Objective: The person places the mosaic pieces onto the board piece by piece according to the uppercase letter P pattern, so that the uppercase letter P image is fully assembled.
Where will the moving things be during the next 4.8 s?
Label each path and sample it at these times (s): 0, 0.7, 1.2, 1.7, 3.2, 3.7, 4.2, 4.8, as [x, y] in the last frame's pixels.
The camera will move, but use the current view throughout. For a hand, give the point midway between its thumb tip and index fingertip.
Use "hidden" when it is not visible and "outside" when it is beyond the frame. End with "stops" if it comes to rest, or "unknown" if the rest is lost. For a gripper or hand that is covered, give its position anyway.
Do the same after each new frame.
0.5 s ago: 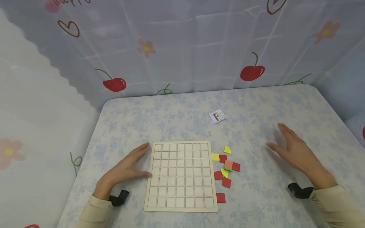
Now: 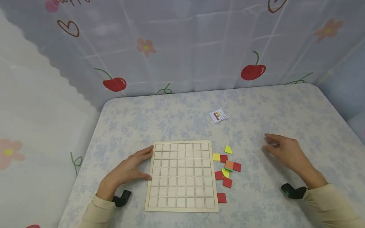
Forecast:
yellow quarter-circle tile: [228, 150] [228, 150] [228, 149] [227, 148] [191, 154] stops
right hand: [266, 141] [239, 147] [230, 150] [227, 149] [191, 155] [188, 156] [194, 155] [220, 158]

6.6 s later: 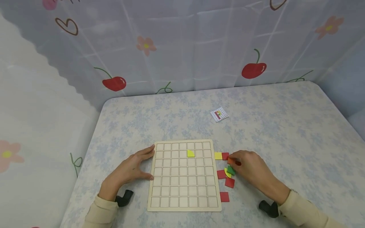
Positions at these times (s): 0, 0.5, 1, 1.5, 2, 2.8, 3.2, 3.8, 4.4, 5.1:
orange square tile: [232, 161] [226, 158] [196, 154] [184, 153] stops
red square tile: [239, 165] [239, 165] [239, 165] [239, 165] [239, 165] [239, 165] [239, 165] [239, 166] [231, 160] [195, 156]
right hand: [230, 161] [224, 159] [196, 155] [184, 155] [182, 157] [201, 155] [229, 159] [241, 168] [232, 163] [197, 157]

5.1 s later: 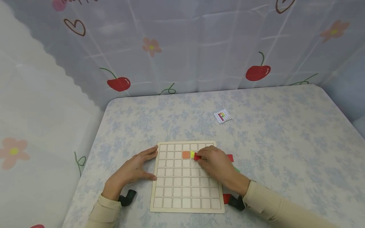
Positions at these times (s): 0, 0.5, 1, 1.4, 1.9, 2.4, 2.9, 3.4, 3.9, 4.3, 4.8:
red square tile: [197, 157] [183, 154] [177, 155] stops
red square tile: [230, 158] [230, 158] [230, 158] [230, 158] [230, 158] [230, 158] [229, 159] [226, 158] [199, 160] [180, 163] [177, 163]
right hand: [199, 158] [184, 156] [178, 157] [178, 156] [189, 155] [219, 156] [232, 159] [229, 160] [201, 162] [183, 164] [179, 166]

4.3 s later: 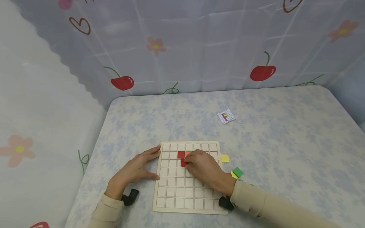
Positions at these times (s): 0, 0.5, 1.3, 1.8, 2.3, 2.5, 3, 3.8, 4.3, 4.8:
red square tile: [236, 186] [236, 186] [236, 186] [236, 186] [236, 186] [236, 186] [236, 187] [224, 179] [187, 172] [181, 172]
right hand: [186, 165] [182, 166] [187, 167] [215, 166] [237, 168] [244, 172] [242, 187] [226, 182] [189, 175] [182, 175]

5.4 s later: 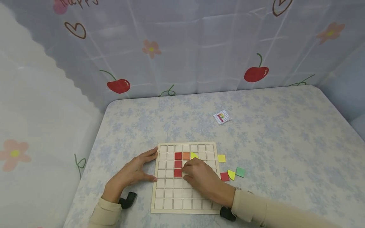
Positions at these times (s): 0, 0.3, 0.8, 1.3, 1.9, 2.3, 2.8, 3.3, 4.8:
red square tile: [225, 177] [225, 177] [225, 177] [226, 177] [227, 177] [225, 180] [211, 182] [185, 185] [178, 182]
right hand: [185, 174] [201, 175] [223, 175] [228, 179] [228, 180] [227, 183] [213, 184] [186, 187] [195, 187]

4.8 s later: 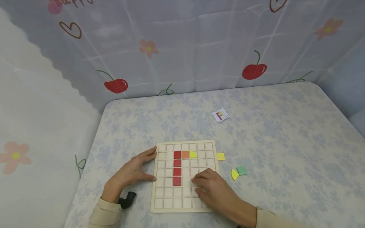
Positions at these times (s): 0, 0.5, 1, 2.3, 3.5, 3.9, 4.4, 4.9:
red square tile: [228, 198] [228, 198] [229, 200] [181, 192] [177, 192] stops
right hand: [195, 186] [223, 192] [228, 203] [182, 194] [191, 187] [219, 181] [243, 171] [243, 175]

